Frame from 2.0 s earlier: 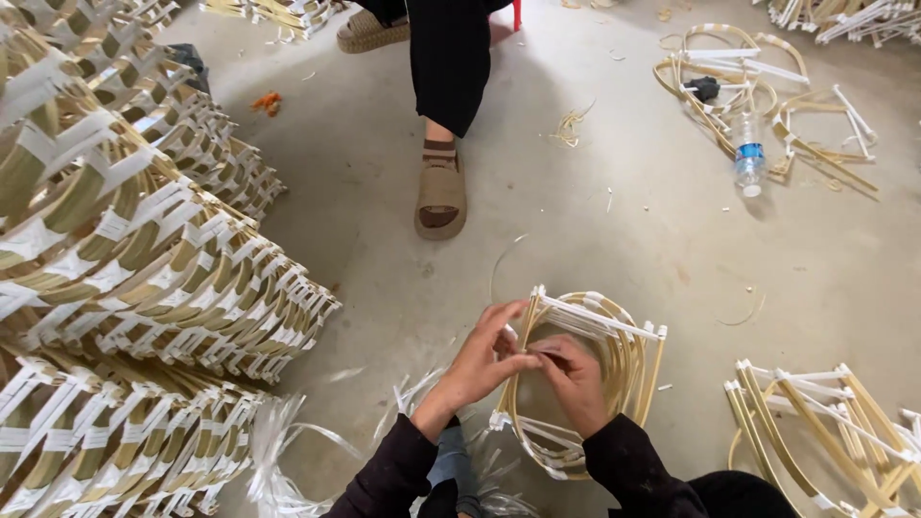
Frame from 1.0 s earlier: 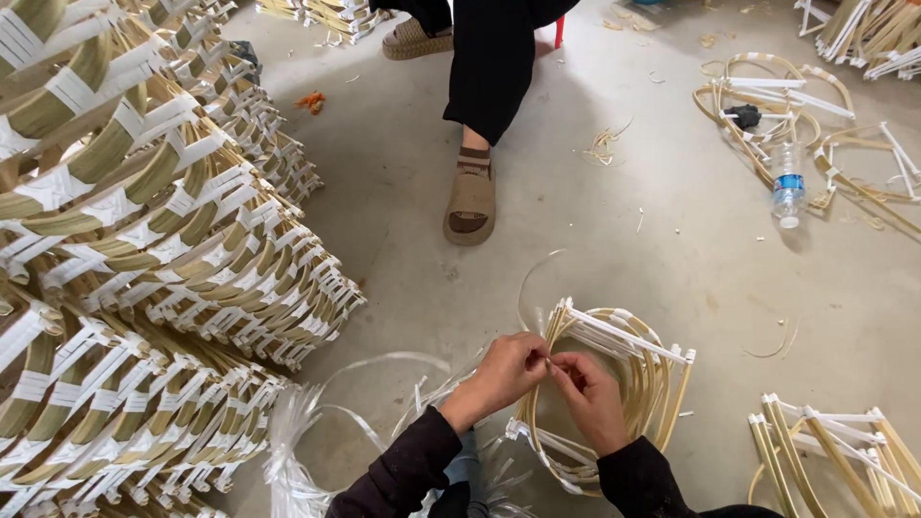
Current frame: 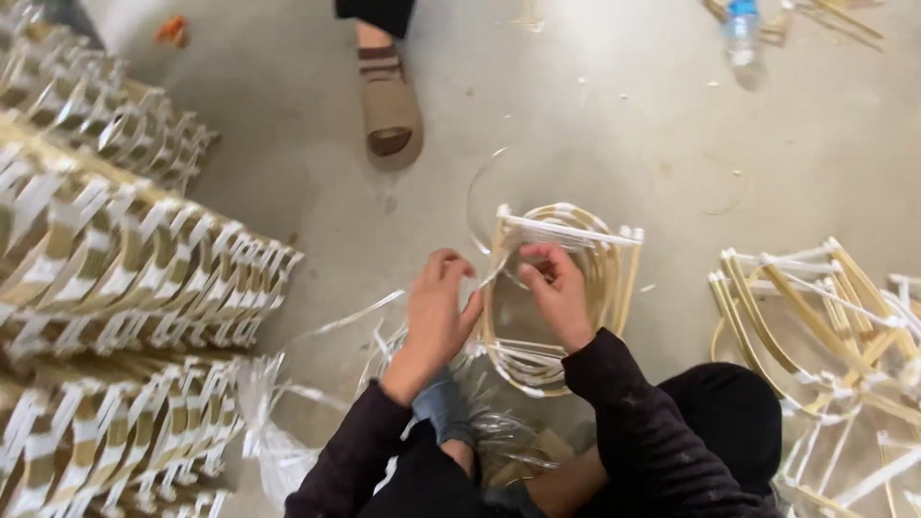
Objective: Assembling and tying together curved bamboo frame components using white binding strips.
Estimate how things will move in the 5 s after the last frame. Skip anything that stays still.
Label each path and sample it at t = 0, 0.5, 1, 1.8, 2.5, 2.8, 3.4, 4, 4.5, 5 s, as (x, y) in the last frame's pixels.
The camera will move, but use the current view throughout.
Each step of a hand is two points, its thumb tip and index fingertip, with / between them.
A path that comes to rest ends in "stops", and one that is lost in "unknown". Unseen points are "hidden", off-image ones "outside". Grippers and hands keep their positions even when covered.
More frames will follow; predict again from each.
bundle of curved bamboo frames: (561, 298) (548, 280) (505, 287) (491, 306) (525, 287) stops
white binding strip: (492, 270) (463, 265) stops
white binding strip: hidden (628, 318) (645, 350) (604, 326) (614, 298) (612, 294) (596, 320) (594, 321) (587, 301) (597, 325)
left hand: (483, 294)/(472, 278) (562, 298)/(569, 276) (532, 297)/(543, 278) (493, 293)/(489, 289) (524, 305)/(513, 301) (554, 316)/(532, 317) (598, 320)/(621, 300) (611, 309)/(626, 301) (584, 313)/(593, 301) (579, 318)/(590, 304)
right hand: (521, 268)/(524, 256) (616, 278)/(625, 269) (636, 322)/(638, 322) (704, 342)/(691, 332) (700, 311)/(691, 300) (670, 307)/(667, 297) (614, 309)/(606, 282) (599, 307)/(597, 289) (639, 279)/(619, 285) (600, 278)/(582, 294)

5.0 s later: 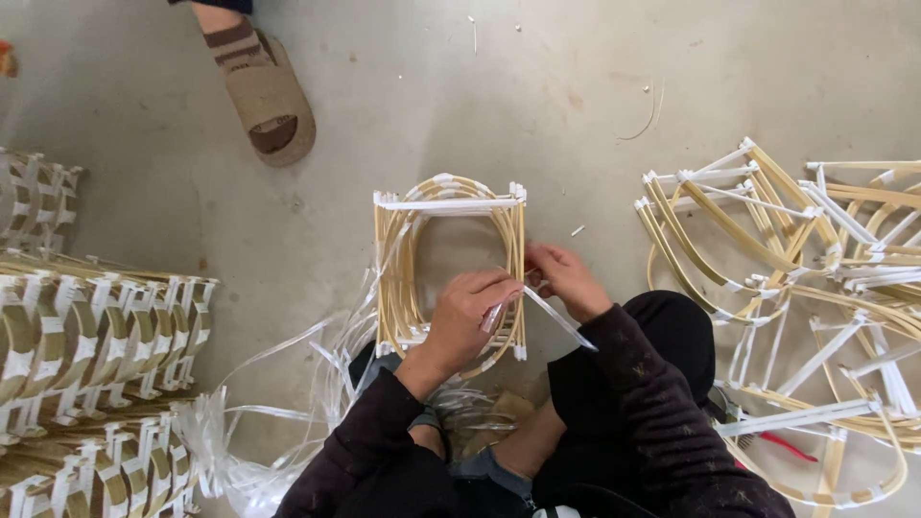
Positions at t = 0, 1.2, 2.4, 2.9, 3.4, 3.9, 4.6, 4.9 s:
white binding strip: (535, 298) (546, 259) (511, 257) (516, 269) (531, 242) (569, 245) (557, 253) (540, 255)
left hand: (512, 300)/(520, 284) (524, 297)/(542, 275) (488, 256)/(496, 252) (477, 259)/(482, 278) (505, 232)/(515, 245) (552, 250)/(552, 258) (530, 260)/(526, 259) (528, 262)/(527, 259)
right hand: (535, 247)/(521, 265) (567, 252)/(550, 240) (573, 227)/(568, 217) (552, 216)/(557, 203) (594, 223)/(598, 197) (523, 268)/(522, 261) (546, 262)/(540, 257) (546, 252)/(541, 246)

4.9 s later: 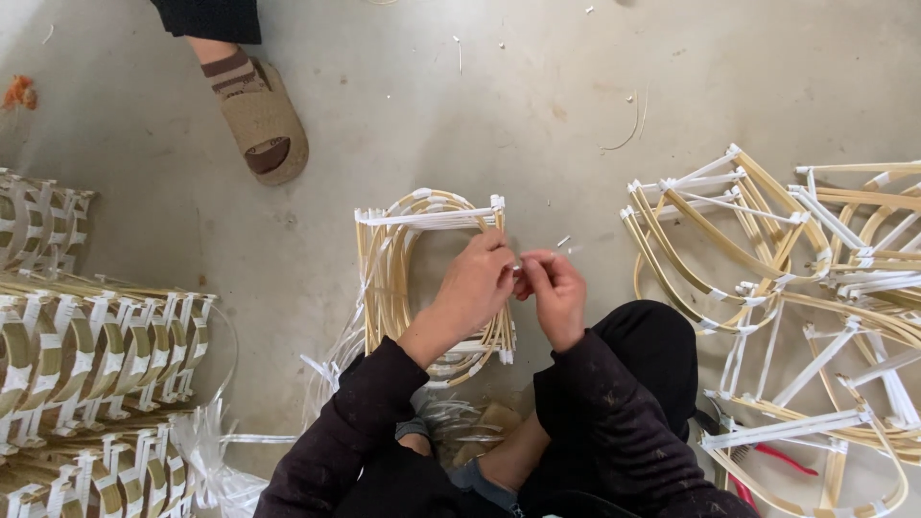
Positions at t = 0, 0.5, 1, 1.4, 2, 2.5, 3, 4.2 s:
bundle of curved bamboo frames: (432, 286) (432, 283) (433, 282) (437, 276) (443, 260) (441, 267) (436, 264) (408, 251)
white binding strip: (363, 288) (363, 288) (363, 288) (363, 288) (396, 313) (423, 334) (427, 335) hidden
white binding strip: (520, 266) (509, 269) (512, 273) (507, 268) (436, 208) (424, 207) (418, 209) hidden
left hand: (508, 273)/(508, 270) (502, 271)/(499, 268) (511, 283)/(502, 277) (485, 268)/(470, 230) (381, 255)/(355, 233) (369, 282)/(346, 241) (367, 267)/(344, 236) (395, 315)/(360, 281)
right hand: (529, 263)/(524, 257) (518, 273)/(509, 270) (526, 245)/(515, 252) (529, 221)/(542, 209) (563, 213)/(559, 203) (526, 198)/(518, 184) (528, 218)/(500, 216) (504, 276)/(501, 257)

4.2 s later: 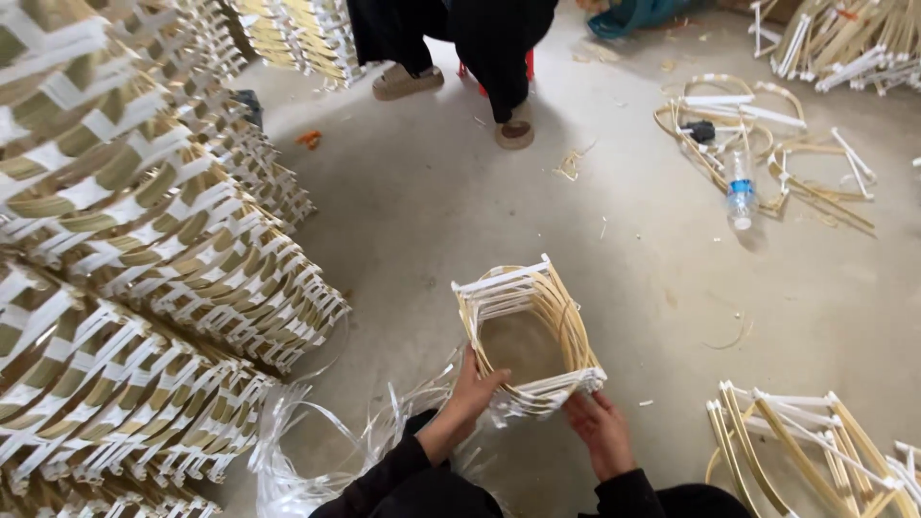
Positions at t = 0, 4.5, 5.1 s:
left hand: (508, 372)/(486, 338) outside (337, 353)/(332, 352)
right hand: (591, 404)/(590, 390) (587, 340)/(585, 329) (569, 384)/(571, 373)

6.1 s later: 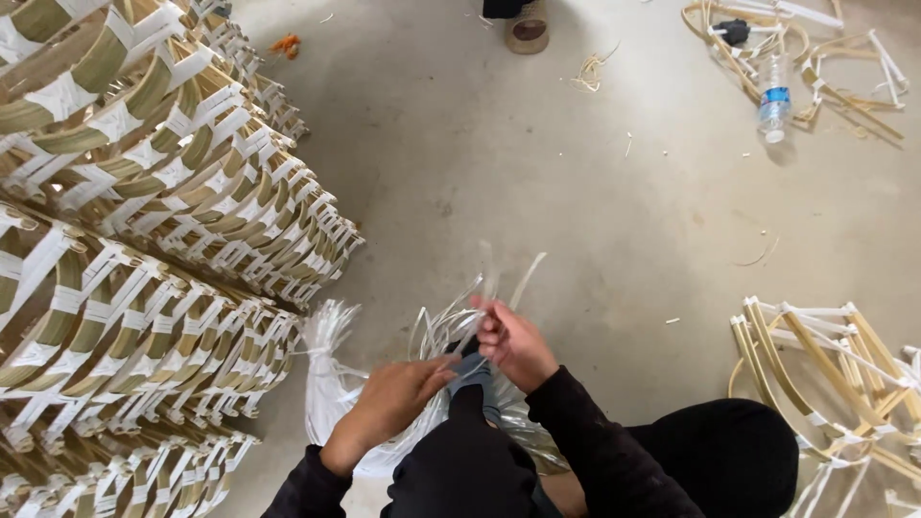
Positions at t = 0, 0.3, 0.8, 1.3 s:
white binding strip: (489, 324) (508, 335) (667, 326) (649, 311)
right hand: (501, 302)/(474, 304) (510, 297)/(495, 310) (665, 300)/(665, 312) (620, 304)/(612, 316)

